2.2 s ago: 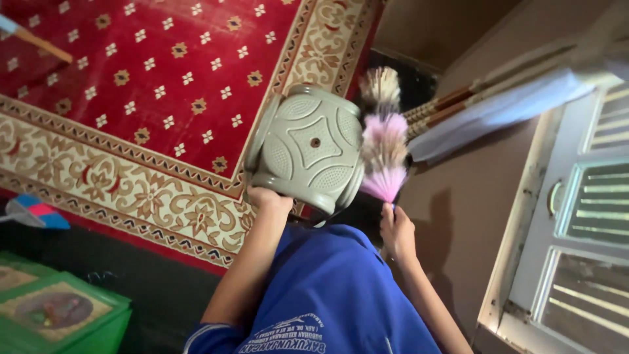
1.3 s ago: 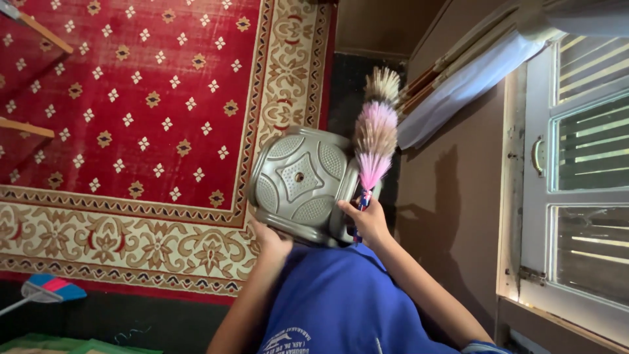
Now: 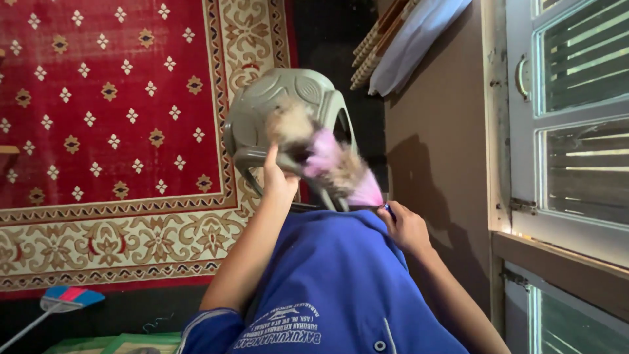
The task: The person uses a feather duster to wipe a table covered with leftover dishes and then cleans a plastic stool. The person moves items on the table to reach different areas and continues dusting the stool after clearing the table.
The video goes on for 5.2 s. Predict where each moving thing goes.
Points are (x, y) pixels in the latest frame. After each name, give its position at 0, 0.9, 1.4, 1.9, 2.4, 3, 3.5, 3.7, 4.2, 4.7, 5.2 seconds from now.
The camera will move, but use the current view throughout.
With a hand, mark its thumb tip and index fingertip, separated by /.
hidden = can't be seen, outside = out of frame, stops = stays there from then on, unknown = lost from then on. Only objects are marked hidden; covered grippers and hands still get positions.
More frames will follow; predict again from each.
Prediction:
grey plastic stool: (290, 133) (265, 107) (285, 129) (302, 136) (305, 135) (289, 141) (306, 129) (323, 131) (334, 135) stops
pink and brown feather duster: (328, 160) (343, 181) (340, 148) (377, 138) (359, 151) (360, 137) (364, 113) (347, 112) (356, 83) (342, 131) (388, 131)
left hand: (274, 141)/(284, 141) (226, 121)/(243, 125) (264, 134)/(271, 141) (285, 153)/(287, 152) (301, 163)/(289, 157) (328, 194)/(307, 173) (309, 207)/(317, 194) (317, 203)/(320, 200) (328, 201)/(329, 202) (324, 200)/(325, 201) (321, 197)/(322, 198)
right hand: (378, 212)/(385, 206) (387, 232)/(393, 227) (379, 210)/(384, 205) (395, 202)/(399, 207) (394, 213)/(401, 208) (403, 201)/(412, 195) (393, 182)/(403, 178) (382, 176)/(392, 171) (393, 142)/(407, 141) (392, 179)/(402, 175) (404, 191)/(407, 200)

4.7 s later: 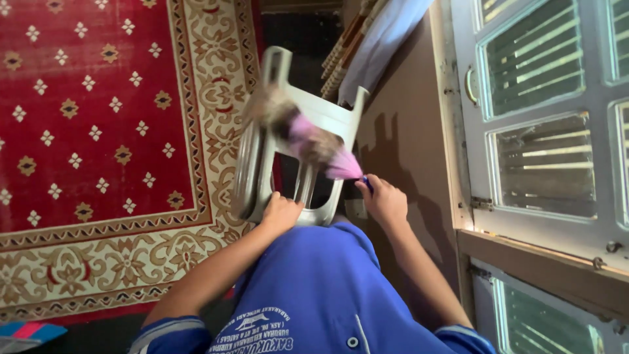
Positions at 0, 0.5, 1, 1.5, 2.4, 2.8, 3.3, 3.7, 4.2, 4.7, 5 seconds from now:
grey plastic stool: (297, 143) (299, 144) (301, 144) (295, 141) (292, 140) (290, 140) (284, 139) (265, 136) (273, 150) stops
pink and brown feather duster: (309, 140) (353, 137) (377, 141) (367, 141) (362, 146) (361, 145) (356, 146) (351, 134) (328, 142) (319, 154) (328, 152)
left hand: (296, 208)/(298, 210) (293, 205)/(294, 207) (295, 203)/(296, 204) (292, 202)/(294, 203) (288, 203)/(293, 202) (286, 205)/(292, 202) (279, 210)/(288, 197) (279, 195)/(276, 168) (276, 157)/(244, 140) (280, 147)/(252, 146) (292, 149)/(262, 150)
right hand: (359, 184)/(368, 179) (372, 195)/(375, 203) (380, 195)/(379, 204) (374, 197)/(372, 205) (372, 200)/(371, 207) (371, 200)/(370, 207) (369, 201)/(369, 208) (367, 202)/(368, 202) (353, 208)/(357, 204) (349, 215)/(357, 207) (350, 216)/(350, 214)

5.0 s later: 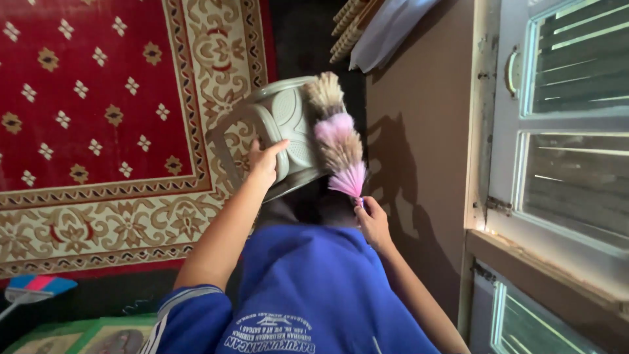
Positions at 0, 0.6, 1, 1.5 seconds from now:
grey plastic stool: (277, 136) (311, 109) (314, 108) (309, 108)
pink and brown feather duster: (336, 137) (343, 89) (324, 95) (317, 96)
left hand: (297, 134)/(263, 131) (304, 123)/(289, 110) (296, 124)/(286, 106) (291, 121)/(276, 111)
right hand: (356, 208)/(355, 204) (343, 148)/(349, 142) (327, 154)/(335, 146) (319, 154)/(330, 141)

